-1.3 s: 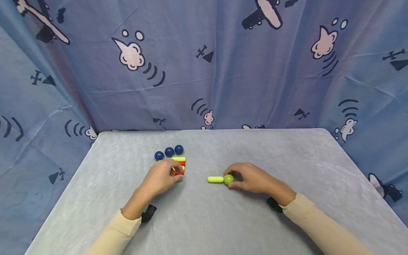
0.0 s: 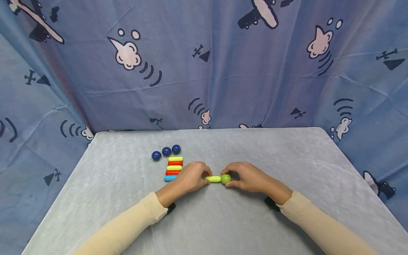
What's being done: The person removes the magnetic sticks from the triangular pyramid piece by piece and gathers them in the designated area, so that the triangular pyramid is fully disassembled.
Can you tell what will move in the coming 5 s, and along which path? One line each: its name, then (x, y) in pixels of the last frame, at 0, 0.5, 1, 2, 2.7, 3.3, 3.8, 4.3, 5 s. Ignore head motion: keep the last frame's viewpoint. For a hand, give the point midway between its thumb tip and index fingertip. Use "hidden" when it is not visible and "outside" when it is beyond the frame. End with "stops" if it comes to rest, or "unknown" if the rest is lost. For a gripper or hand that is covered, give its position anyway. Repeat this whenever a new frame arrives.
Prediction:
neon yellow magnetic stick: (213, 179) (213, 179) (214, 180) (176, 182) (171, 184) stops
green magnetic ball: (226, 179) (226, 179) (226, 179) (221, 177) (223, 178) (222, 178) (215, 170) (198, 157) (189, 150)
left hand: (218, 179) (218, 179) (218, 179) (181, 183) (174, 185) stops
right hand: (229, 180) (229, 180) (230, 180) (225, 178) (226, 179) (226, 178) (219, 171) (203, 157) (196, 150)

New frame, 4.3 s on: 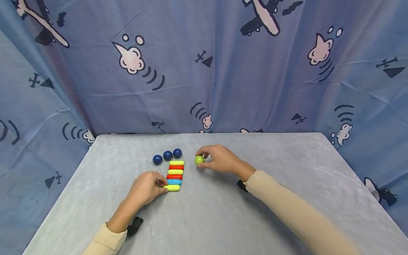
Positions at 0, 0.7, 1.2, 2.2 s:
green magnetic ball: (200, 161) (190, 154) (188, 152) (186, 155)
right hand: (204, 161) (197, 155) stops

